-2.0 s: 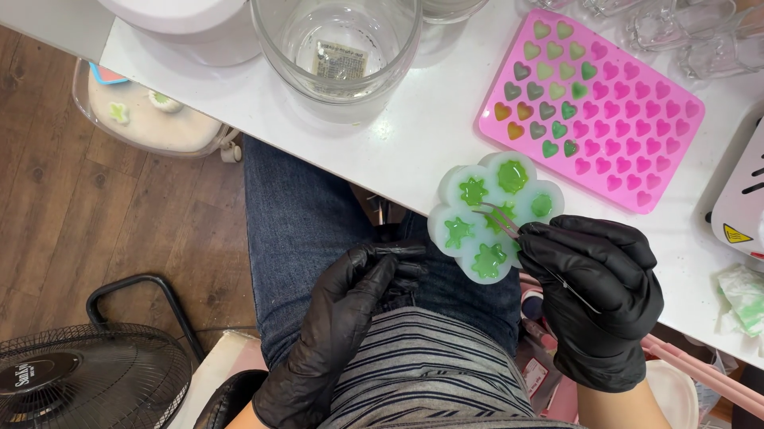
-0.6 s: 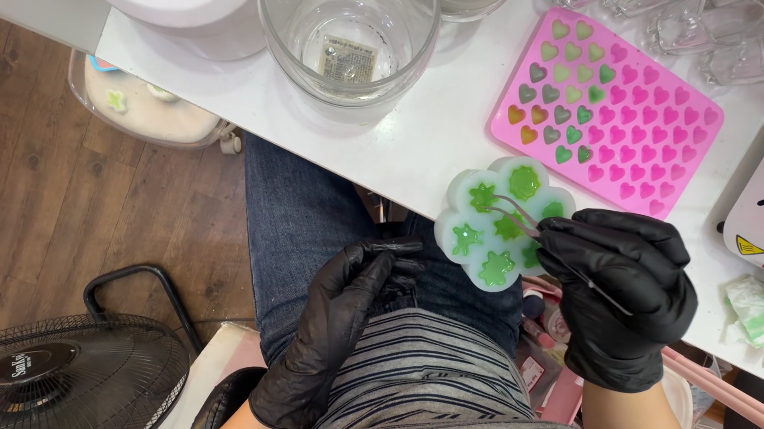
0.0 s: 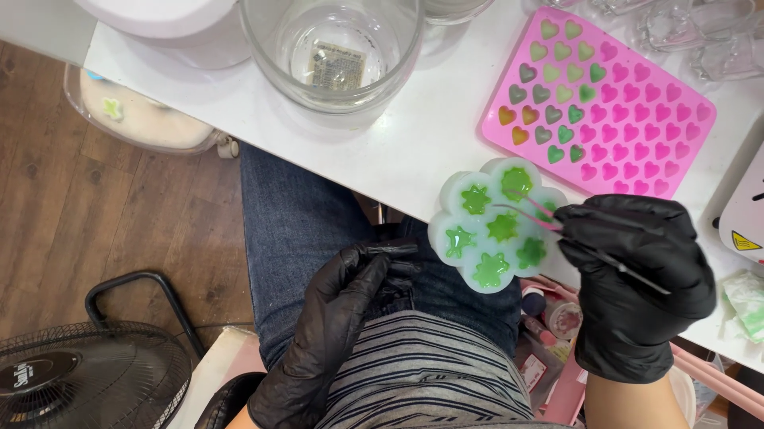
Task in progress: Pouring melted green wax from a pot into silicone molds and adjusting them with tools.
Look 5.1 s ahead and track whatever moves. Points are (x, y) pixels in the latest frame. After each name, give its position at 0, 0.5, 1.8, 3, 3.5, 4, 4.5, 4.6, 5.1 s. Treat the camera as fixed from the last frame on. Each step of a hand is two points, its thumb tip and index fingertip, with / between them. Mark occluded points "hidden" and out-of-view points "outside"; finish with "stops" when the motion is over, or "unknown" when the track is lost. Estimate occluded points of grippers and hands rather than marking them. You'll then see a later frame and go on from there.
curved metal tweezers: (578, 241) (590, 258) (580, 251) (581, 265) (612, 266) (634, 258) (609, 267) (607, 269) (605, 275)
left hand: (379, 267)/(395, 257) (377, 272)/(392, 261) (378, 269)/(393, 257) (381, 271)/(398, 262) (384, 273)/(400, 255) (386, 286)/(391, 256) (394, 288)/(398, 267) (395, 290)/(398, 268) (401, 293)/(402, 265)
right hand: (555, 231)/(594, 236) (561, 239)/(591, 243) (560, 238)/(582, 243) (559, 253)/(583, 263) (605, 260)/(626, 256) (623, 256)/(650, 257) (589, 252)/(612, 261) (585, 255)/(612, 264) (584, 263)/(609, 268)

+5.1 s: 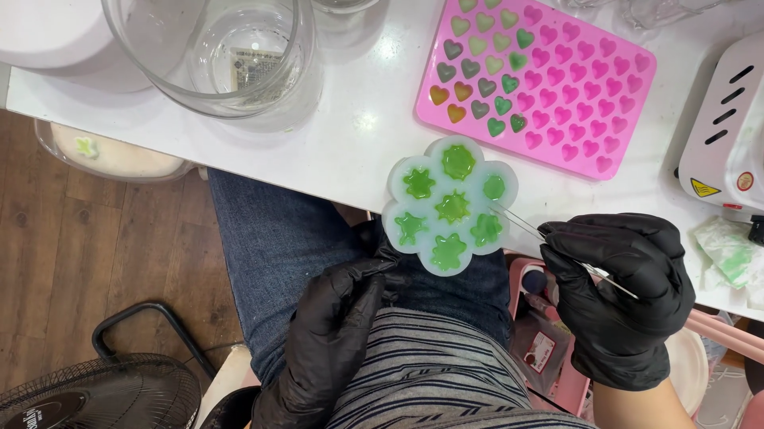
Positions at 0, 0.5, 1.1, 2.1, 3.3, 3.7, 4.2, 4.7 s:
curved metal tweezers: (565, 250) (574, 254) (567, 267) (563, 270) (575, 264) (597, 278) outside outside
right hand: (545, 240)/(566, 243) (553, 240)/(575, 244) (547, 256)/(568, 259) (546, 269)/(563, 255) (560, 256)/(579, 255) (582, 277)/(603, 267) outside outside

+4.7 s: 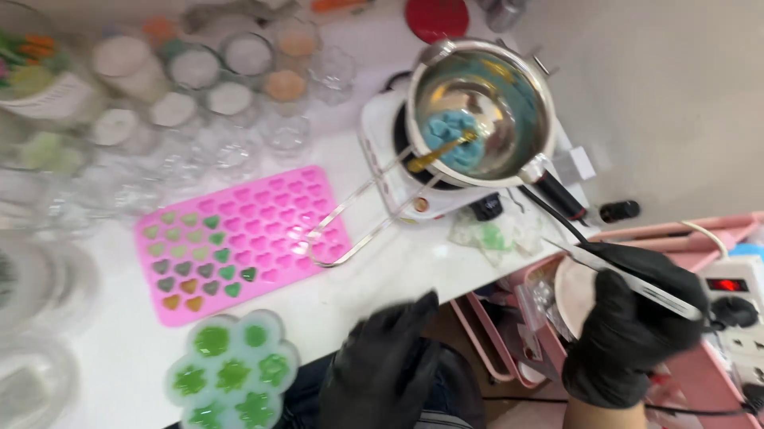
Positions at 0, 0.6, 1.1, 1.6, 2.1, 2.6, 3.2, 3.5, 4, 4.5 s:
curved metal tweezers: (623, 278) (544, 246) (534, 264) (564, 215) hidden hidden hidden hidden hidden hidden
flower-shaped translucent silicone mold: (233, 375) (233, 375) (233, 375) (233, 375) (233, 375) (248, 360) (234, 373) (230, 374) (217, 392) (248, 364)
crumpled green-stained tissue: (487, 236) (494, 228) (493, 236) (471, 229) stops
right hand: (604, 268)/(625, 263) (528, 244)/(534, 232) (519, 266)/(525, 248) (554, 226)/(568, 213) (502, 234)/(511, 216) (325, 356)/(278, 286) (325, 349)/(290, 283) (325, 350)/(293, 287) (313, 364)/(273, 299) (321, 352)/(274, 286)

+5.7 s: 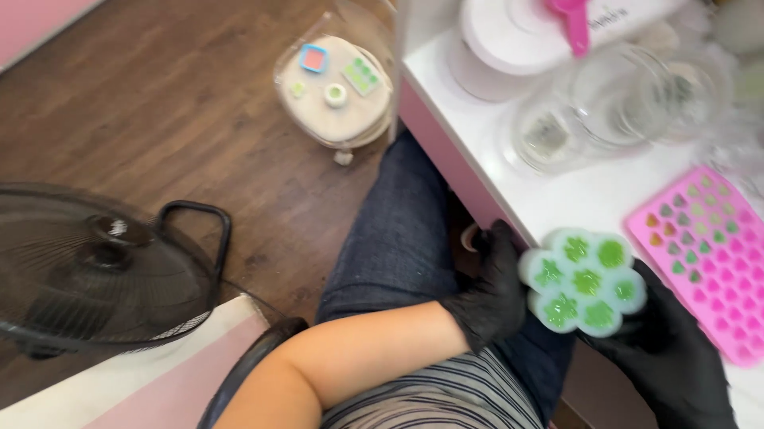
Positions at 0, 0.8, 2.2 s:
flower-shaped translucent silicone mold: (585, 282) (583, 281) (415, 232)
left hand: (505, 230)/(509, 227) (514, 228)/(544, 240) (389, 186)/(428, 189)
right hand: (595, 331)/(625, 270) (572, 340)/(612, 273) (457, 291)/(479, 213)

